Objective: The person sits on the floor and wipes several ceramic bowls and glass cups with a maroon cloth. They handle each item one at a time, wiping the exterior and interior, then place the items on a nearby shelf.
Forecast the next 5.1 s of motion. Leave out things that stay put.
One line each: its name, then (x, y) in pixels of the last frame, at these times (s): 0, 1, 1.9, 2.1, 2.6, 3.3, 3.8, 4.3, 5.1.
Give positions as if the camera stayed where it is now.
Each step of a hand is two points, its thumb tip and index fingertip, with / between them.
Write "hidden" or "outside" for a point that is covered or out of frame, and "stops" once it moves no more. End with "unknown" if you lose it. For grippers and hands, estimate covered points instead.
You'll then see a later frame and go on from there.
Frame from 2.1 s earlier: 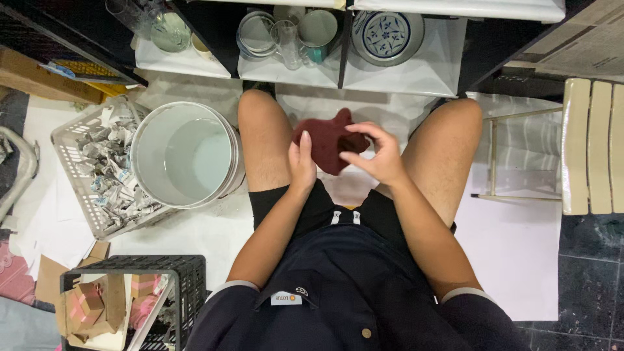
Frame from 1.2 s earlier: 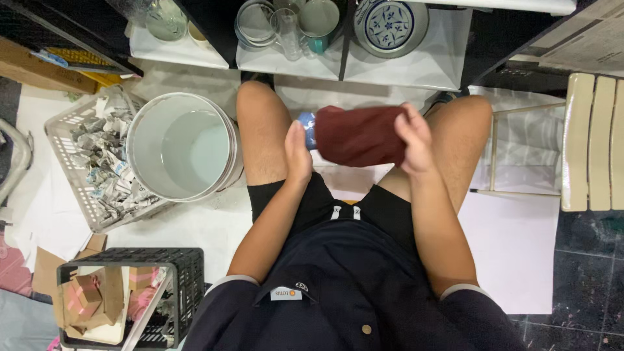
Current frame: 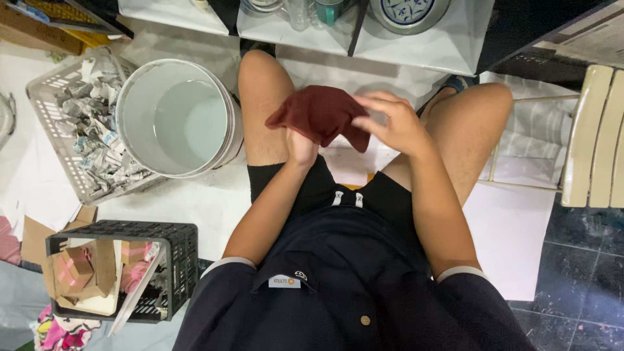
maroon cloth: (320, 114) (365, 141) (351, 127) (349, 125) (371, 123) (437, 136) (439, 128) (461, 115) (439, 120)
blue ceramic cup: hidden hidden hidden hidden (353, 121) outside outside outside outside
left hand: (311, 115)/(311, 102) (349, 143)/(354, 119) (331, 131)/(340, 128) (337, 133)/(345, 134) (360, 148)/(359, 145) outside outside outside (436, 49)/(425, 18)
right hand: (354, 125)/(354, 91) (362, 103)/(351, 108) (349, 149)/(354, 108) (352, 140)/(356, 106) (382, 97)/(368, 101) (471, 122)/(439, 112) (471, 114)/(444, 101) (495, 101)/(462, 86) (470, 108)/(442, 94)

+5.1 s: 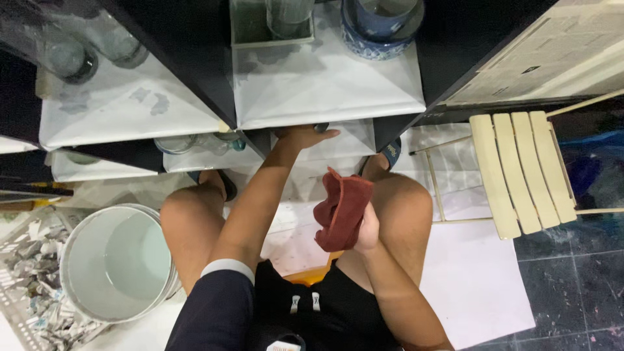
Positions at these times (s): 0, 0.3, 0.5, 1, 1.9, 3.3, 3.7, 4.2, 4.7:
maroon cloth: (341, 210) (339, 207) (340, 205) (337, 204) (331, 208) (207, 264) (252, 222) (334, 221) (297, 231)
small white plate with blue floral pattern: (299, 125) (299, 125) (299, 125) (299, 125) (305, 130) (78, 286) (147, 262) (297, 221) (262, 230)
left hand: (336, 134)/(321, 108) (330, 130)/(319, 105) (323, 144)/(307, 110) (308, 142)/(308, 121) (304, 142)/(311, 135) (97, 297)/(101, 284) (189, 265)/(190, 262) (289, 259)/(266, 197) (260, 260)/(246, 189)
right hand: (364, 193)/(337, 186) (362, 192)/(340, 184) (362, 190)/(339, 184) (360, 189)/(334, 184) (351, 192)/(319, 188) (208, 246)/(196, 226) (281, 226)/(243, 195) (313, 210)/(316, 187) (292, 202)/(279, 201)

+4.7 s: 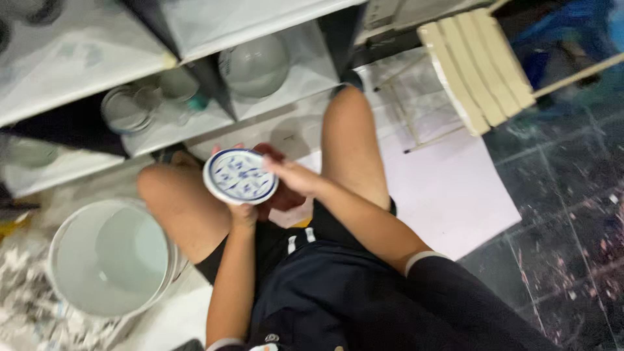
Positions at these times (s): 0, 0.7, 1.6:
maroon cloth: (281, 185) (249, 176) (225, 184)
small white plate with blue floral pattern: (241, 175) (228, 166) hidden
left hand: (246, 203)/(217, 146) (241, 175)/(254, 150) (227, 183)/(237, 152)
right hand: (268, 155)/(256, 163) (271, 231)/(244, 198) (237, 213)/(217, 194)

